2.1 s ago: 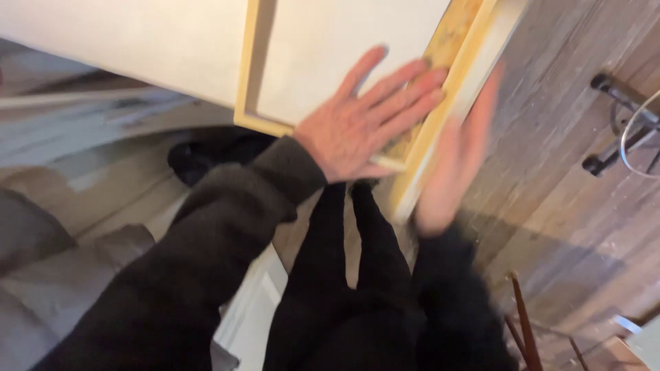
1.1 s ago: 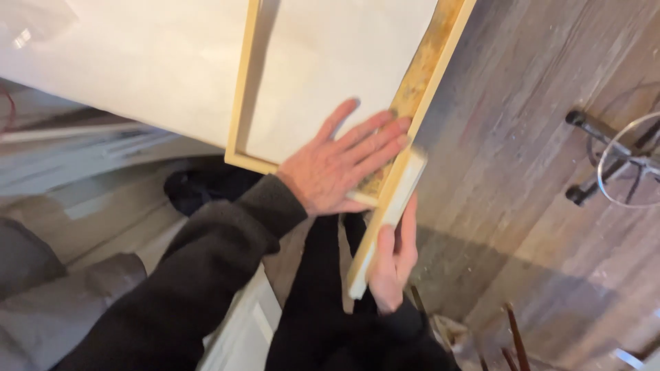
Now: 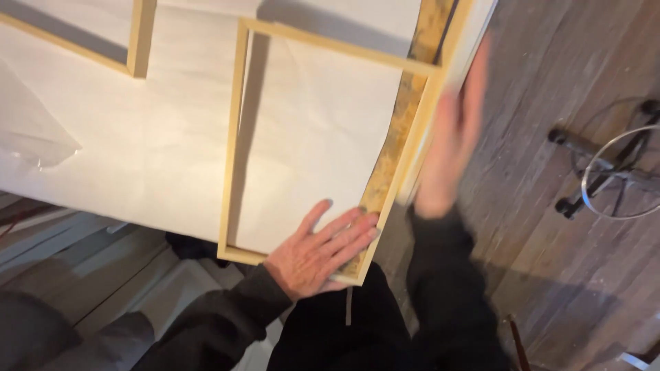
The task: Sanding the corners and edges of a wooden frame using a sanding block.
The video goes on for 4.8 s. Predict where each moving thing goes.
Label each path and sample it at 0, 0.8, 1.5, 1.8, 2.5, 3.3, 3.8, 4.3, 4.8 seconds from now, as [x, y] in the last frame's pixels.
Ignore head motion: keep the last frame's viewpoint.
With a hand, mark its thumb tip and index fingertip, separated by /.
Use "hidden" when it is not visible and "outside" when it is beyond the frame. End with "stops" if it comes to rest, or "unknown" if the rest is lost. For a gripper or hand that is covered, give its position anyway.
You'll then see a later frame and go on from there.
light wooden frame: [322, 155] [325, 151] [323, 152] [310, 155] [308, 163] [311, 159] [314, 155] [321, 174] [310, 173]
sanding block: [445, 93] [431, 128] [447, 86] [432, 121] [401, 230] [388, 256] [379, 280] [408, 205] [384, 255]
right hand: [441, 107]/[475, 62] [426, 137]/[458, 95] [439, 106]/[472, 61] [420, 152]/[445, 114] [393, 229]/[415, 193] [380, 257]/[402, 215] [375, 280]/[395, 248] [393, 234]/[422, 198] [379, 263]/[405, 231]

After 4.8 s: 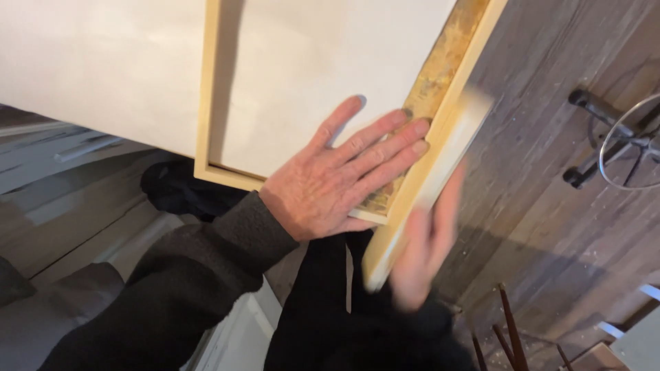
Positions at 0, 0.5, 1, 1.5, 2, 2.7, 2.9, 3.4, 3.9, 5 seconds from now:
light wooden frame: [332, 72] [344, 61] [335, 52] [338, 54] [342, 48] [337, 57] [342, 23] [337, 55] [353, 47] [360, 64]
sanding block: [429, 191] [421, 205] [452, 130] [502, 53] outside [581, 61] [484, 211] [400, 271] [415, 275] [402, 280]
left hand: [396, 245]/[418, 147] [386, 242]/[416, 149] [384, 241]/[410, 148] [386, 239]/[413, 147] [381, 240]/[410, 146] [383, 209]/[412, 142] [384, 201]/[409, 142] [407, 209]/[417, 182] outside [461, 92]/[445, 42]
right hand: [422, 202]/[461, 158] [417, 208]/[456, 167] [437, 147]/[485, 93] [484, 89]/[548, 22] outside [604, 53]/outside [480, 223]/[504, 186] [373, 282]/[371, 224] [384, 274]/[392, 212] [371, 277]/[394, 218]

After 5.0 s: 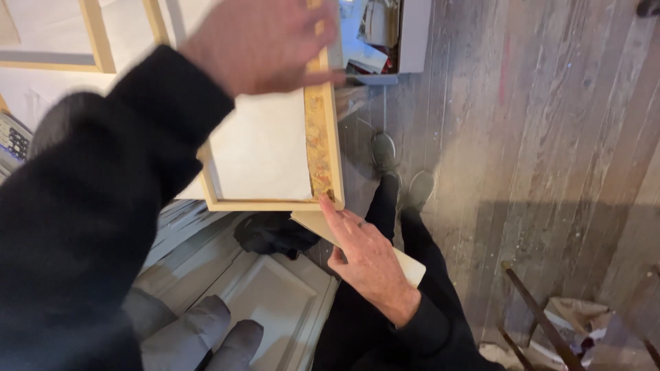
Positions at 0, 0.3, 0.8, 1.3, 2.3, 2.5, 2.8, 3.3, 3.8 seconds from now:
light wooden frame: [258, 103] [257, 96] [256, 99] [267, 103] [246, 128] [229, 133] [242, 128] [237, 137] [236, 133]
sanding block: [358, 245] [363, 244] [359, 248] [369, 289] [351, 256] [350, 254] [356, 252] [356, 176] [356, 183]
left hand: [340, 90]/[309, 64] [341, 205]/[327, 178] unknown
right hand: [341, 250]/[325, 197] [342, 251]/[328, 212] [342, 254]/[323, 200] [373, 311]/[349, 261] [358, 275]/[349, 228] [358, 273]/[350, 226] [362, 270]/[355, 217] [356, 187]/[368, 145] [352, 201]/[364, 158]

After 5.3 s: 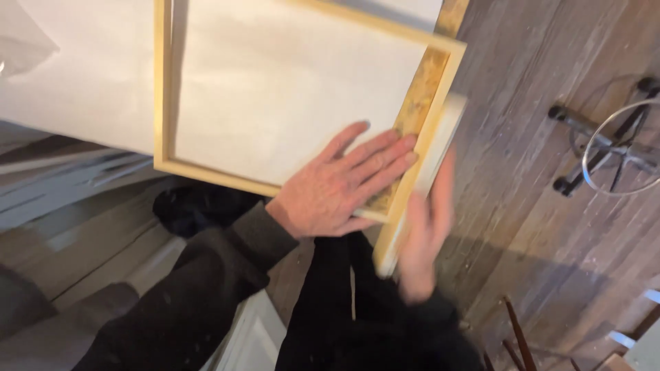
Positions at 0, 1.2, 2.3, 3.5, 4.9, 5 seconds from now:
light wooden frame: [294, 98] [319, 95] [298, 101] [298, 97] [293, 106] [300, 112]
sanding block: [421, 185] [419, 209] [439, 150] [458, 93] [404, 213] [428, 159]
right hand: [418, 177]/[450, 135] [412, 203]/[440, 162] [442, 145]/[476, 96] [449, 115]/[481, 74] [403, 212]/[431, 172] [422, 170]/[452, 134]

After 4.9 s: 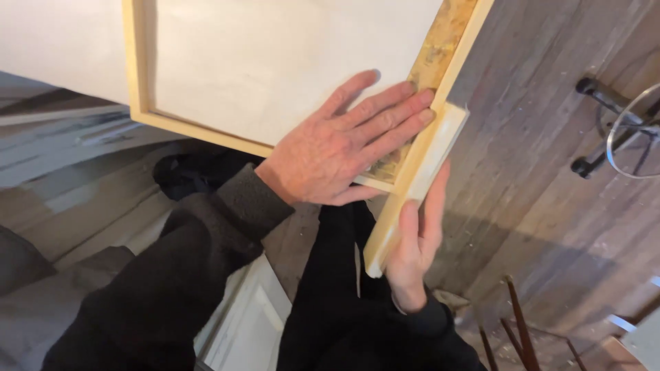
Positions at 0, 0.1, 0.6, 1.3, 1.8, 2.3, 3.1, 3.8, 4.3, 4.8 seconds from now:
light wooden frame: [294, 62] [298, 67] [273, 52] [273, 44] [273, 33] [286, 34] [290, 64] [290, 51] [298, 62] [297, 59]
sanding block: [416, 191] [448, 129] [456, 99] [411, 187] [447, 111] [473, 72] [420, 184] [485, 62] [436, 159] [434, 154]
left hand: [398, 201]/[427, 114] [400, 199]/[426, 116] [407, 197]/[428, 115] [405, 200]/[426, 116] [412, 198]/[433, 117] [407, 199]/[431, 119] [400, 194]/[431, 113] [401, 195]/[431, 111] [402, 199]/[427, 114] [398, 200]/[425, 111]
right hand: [415, 190]/[450, 145] [440, 142]/[480, 99] [451, 106]/[487, 66] [398, 197]/[433, 159] [427, 135]/[476, 91] [447, 98]/[499, 53] [414, 195]/[442, 154] [474, 90]/[515, 40] [436, 154]/[476, 104] [421, 157]/[466, 112]

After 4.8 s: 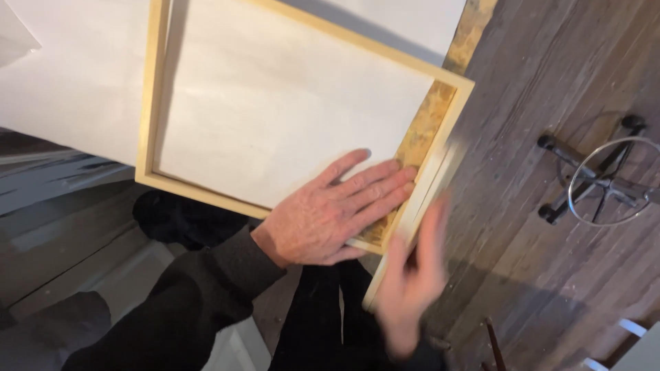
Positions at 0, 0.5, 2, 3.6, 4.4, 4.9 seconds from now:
light wooden frame: [291, 122] [294, 121] [279, 132] [340, 137] stops
sanding block: [415, 225] [461, 144] [402, 238] [462, 299] [462, 290] [463, 293]
right hand: [403, 226]/[442, 191] [451, 174]/[489, 133] [381, 247]/[408, 221] [453, 296]/[471, 273] [453, 292]/[473, 268] [455, 294]/[475, 271]

